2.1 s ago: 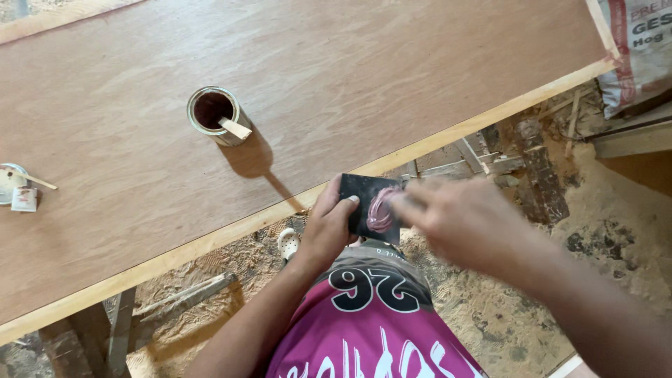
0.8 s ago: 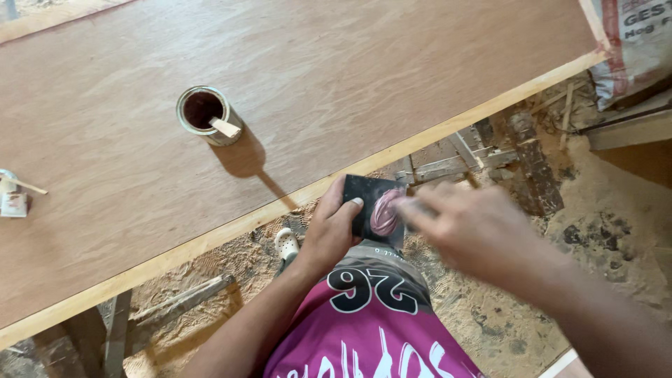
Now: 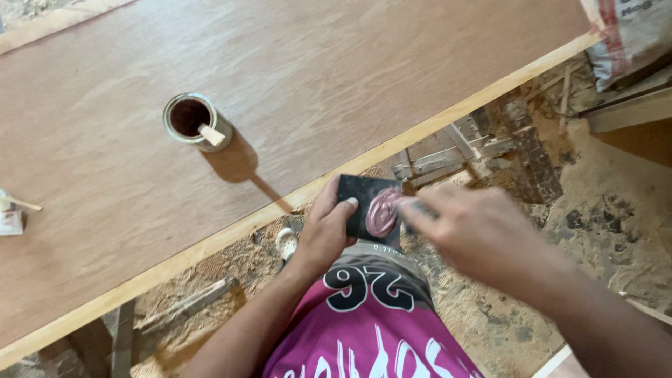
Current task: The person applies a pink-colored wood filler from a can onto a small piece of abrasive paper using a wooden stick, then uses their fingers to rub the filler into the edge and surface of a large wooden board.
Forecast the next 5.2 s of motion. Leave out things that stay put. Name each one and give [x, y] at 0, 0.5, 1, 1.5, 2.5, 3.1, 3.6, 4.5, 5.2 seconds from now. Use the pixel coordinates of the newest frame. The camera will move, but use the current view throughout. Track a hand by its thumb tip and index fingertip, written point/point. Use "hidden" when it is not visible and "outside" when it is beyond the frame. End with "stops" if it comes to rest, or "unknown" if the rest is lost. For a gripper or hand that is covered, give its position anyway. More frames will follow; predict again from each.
dark metal plate with a blob of pink filler: [370, 209] [373, 210] [375, 209] [375, 209] [380, 210] [377, 209] [388, 193] [386, 170] [390, 185]
thin metal putty scraper: [416, 207] [419, 208] [421, 210] [417, 231] [413, 238] [430, 227] [429, 200] [463, 176] [457, 196]
left hand: [351, 201]/[345, 174] [354, 202]/[347, 176] [356, 204]/[347, 176] [358, 201]/[347, 174] [364, 202]/[354, 174] [361, 203]/[353, 174] [368, 193]/[374, 181] [363, 171]/[367, 147] [370, 176]/[367, 153]
right hand: [431, 220]/[400, 203] [435, 217]/[403, 200] [436, 226]/[406, 205] [435, 235]/[397, 227] [423, 257]/[400, 233] [453, 233]/[419, 225] [442, 221]/[422, 192] [473, 173]/[464, 170] [485, 208]/[456, 189]

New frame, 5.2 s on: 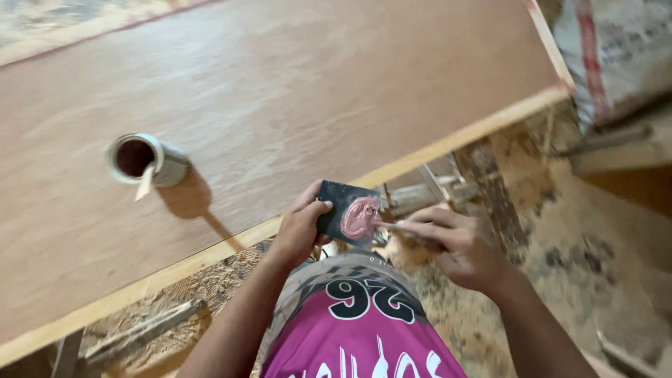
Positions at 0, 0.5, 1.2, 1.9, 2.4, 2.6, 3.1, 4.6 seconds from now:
dark metal plate with a blob of pink filler: [349, 214] [370, 219] [367, 172] [361, 201] [373, 191] [374, 188] [369, 194] [371, 186]
thin metal putty scraper: [407, 231] [394, 250] [467, 159] [483, 141] [499, 131] [502, 125] [513, 123] [465, 137]
left hand: [327, 205]/[329, 181] [356, 212]/[354, 190] [355, 175]/[346, 159] [353, 211]/[354, 198] [363, 193]/[362, 179] [362, 193]/[360, 179] [363, 201]/[360, 187] [363, 192]/[360, 177]
right hand: [435, 245]/[405, 225] [413, 268]/[391, 241] [478, 161]/[460, 156] [490, 131]/[476, 136] [512, 129]/[490, 132] [513, 120]/[493, 123] [524, 119]/[502, 125] [468, 139]/[454, 139]

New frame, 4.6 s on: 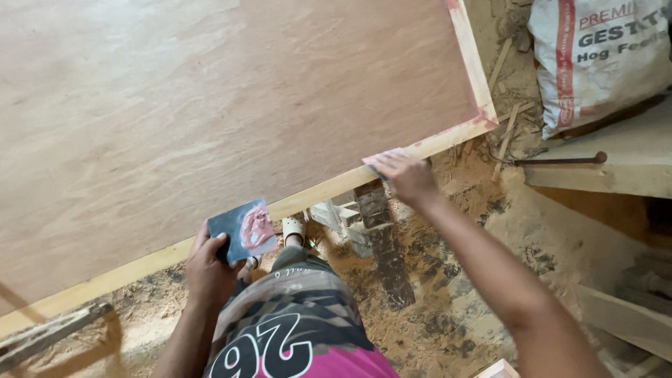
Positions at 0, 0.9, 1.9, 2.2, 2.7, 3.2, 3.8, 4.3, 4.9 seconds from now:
dark metal plate with a blob of pink filler: [242, 231] [281, 210] [279, 208] [280, 221] [286, 228] [280, 229] [260, 239] [252, 245] [262, 239]
thin metal putty scraper: [383, 165] [337, 203] [384, 169] [392, 167] [395, 169] [364, 190] [329, 191] [308, 208] [405, 163]
left hand: [226, 240]/[228, 218] [266, 216]/[262, 195] [266, 212]/[262, 196] [266, 229]/[260, 210] [274, 233]/[270, 216] [266, 236]/[261, 218] [248, 249]/[243, 233] [237, 255]/[234, 238] [248, 248]/[244, 232]
right hand: [387, 168]/[370, 166] [358, 204]/[336, 201] [386, 178]/[371, 171] [391, 176]/[381, 166] [399, 172]/[384, 170] [369, 189]/[351, 184] [331, 197]/[316, 190] [308, 208]/[295, 200] [400, 179]/[388, 163]

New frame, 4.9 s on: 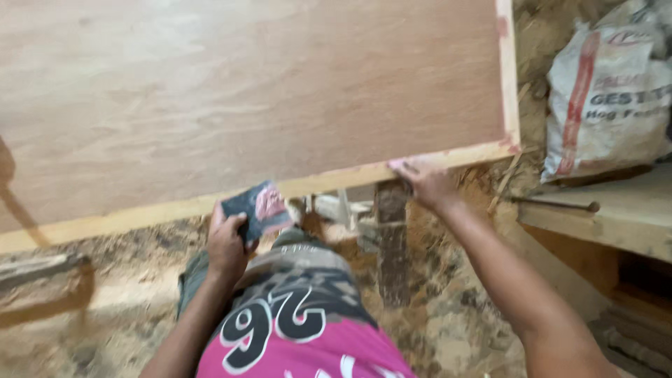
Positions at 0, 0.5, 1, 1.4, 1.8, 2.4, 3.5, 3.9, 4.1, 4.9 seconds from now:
dark metal plate with a blob of pink filler: [256, 211] [256, 211] [262, 210] [247, 210] [242, 210] [250, 199] [203, 171] [202, 206] [204, 215] [193, 215]
thin metal putty scraper: [406, 171] [367, 175] [339, 187] [315, 180] [312, 177] [306, 190] [310, 158] [307, 168] [305, 176] [275, 173]
left hand: [241, 216]/[240, 201] [242, 215]/[242, 201] [243, 214]/[240, 205] [235, 217]/[232, 204] [230, 217]/[227, 205] [235, 204]/[233, 187] [185, 172]/[190, 160] [185, 208]/[189, 195] [190, 217]/[193, 205] [178, 217]/[181, 205]
right hand: [399, 185]/[391, 168] [376, 177]/[358, 172] [341, 184]/[328, 180] [319, 186]/[305, 176] [311, 193]/[299, 175] [329, 193]/[311, 188] [316, 165]/[308, 165] [311, 166]/[306, 168] [313, 172]/[300, 172] [281, 181]/[265, 168]

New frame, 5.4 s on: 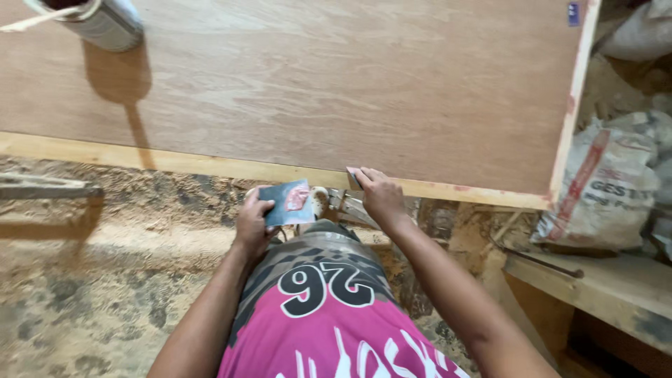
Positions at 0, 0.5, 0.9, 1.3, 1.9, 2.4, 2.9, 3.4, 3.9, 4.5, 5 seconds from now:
dark metal plate with a blob of pink filler: [286, 203] [285, 199] [285, 203] [287, 202] [287, 198] [288, 194] [295, 178] [273, 143] [263, 185] [247, 194] [238, 192]
thin metal putty scraper: [358, 178] [342, 188] [335, 174] [400, 175] [409, 178] [333, 194] [310, 180] [313, 197] [337, 176] [316, 179] [305, 168]
left hand: [271, 200]/[277, 188] [271, 200]/[274, 190] [272, 201]/[278, 192] [270, 202]/[277, 193] [272, 198]/[276, 188] [268, 189]/[274, 177] [279, 167]/[289, 172] [259, 139]/[270, 141] [243, 182]/[253, 186] [230, 188]/[239, 184] [219, 191]/[225, 189]
right hand: [367, 184]/[356, 169] [345, 198]/[341, 175] [331, 191]/[330, 171] [405, 174]/[394, 172] [421, 185]/[407, 178] [343, 197]/[329, 189] [318, 186]/[303, 178] [319, 197]/[307, 199] [345, 179]/[332, 171] [319, 186]/[308, 170] [312, 180]/[301, 162]

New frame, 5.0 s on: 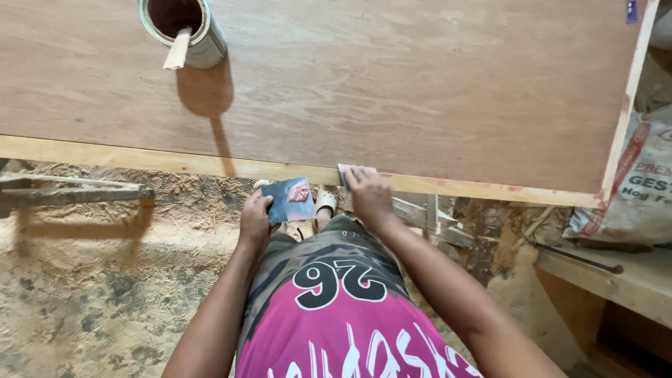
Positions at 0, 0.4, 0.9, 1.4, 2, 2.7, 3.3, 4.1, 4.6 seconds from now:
dark metal plate with a blob of pink filler: [288, 201] [282, 202] [278, 204] [306, 201] [343, 189] [302, 157] [269, 188] [265, 192] [263, 190]
thin metal putty scraper: [353, 175] [346, 186] [379, 181] [396, 191] [395, 196] [320, 194] [349, 172] [334, 166] [362, 172]
left hand: [269, 199]/[276, 197] [263, 198]/[272, 194] [260, 201]/[268, 201] [289, 197]/[299, 193] [327, 183]/[334, 186] [285, 152]/[295, 150] [254, 184]/[263, 180] [247, 188]/[257, 189] [248, 186]/[257, 185]
right hand: [359, 187]/[349, 169] [349, 195]/[339, 176] [380, 191]/[375, 175] [397, 205]/[396, 186] [395, 197]/[378, 184] [330, 192]/[311, 189] [359, 177]/[345, 166] [345, 171]/[331, 158] [366, 184]/[356, 171]

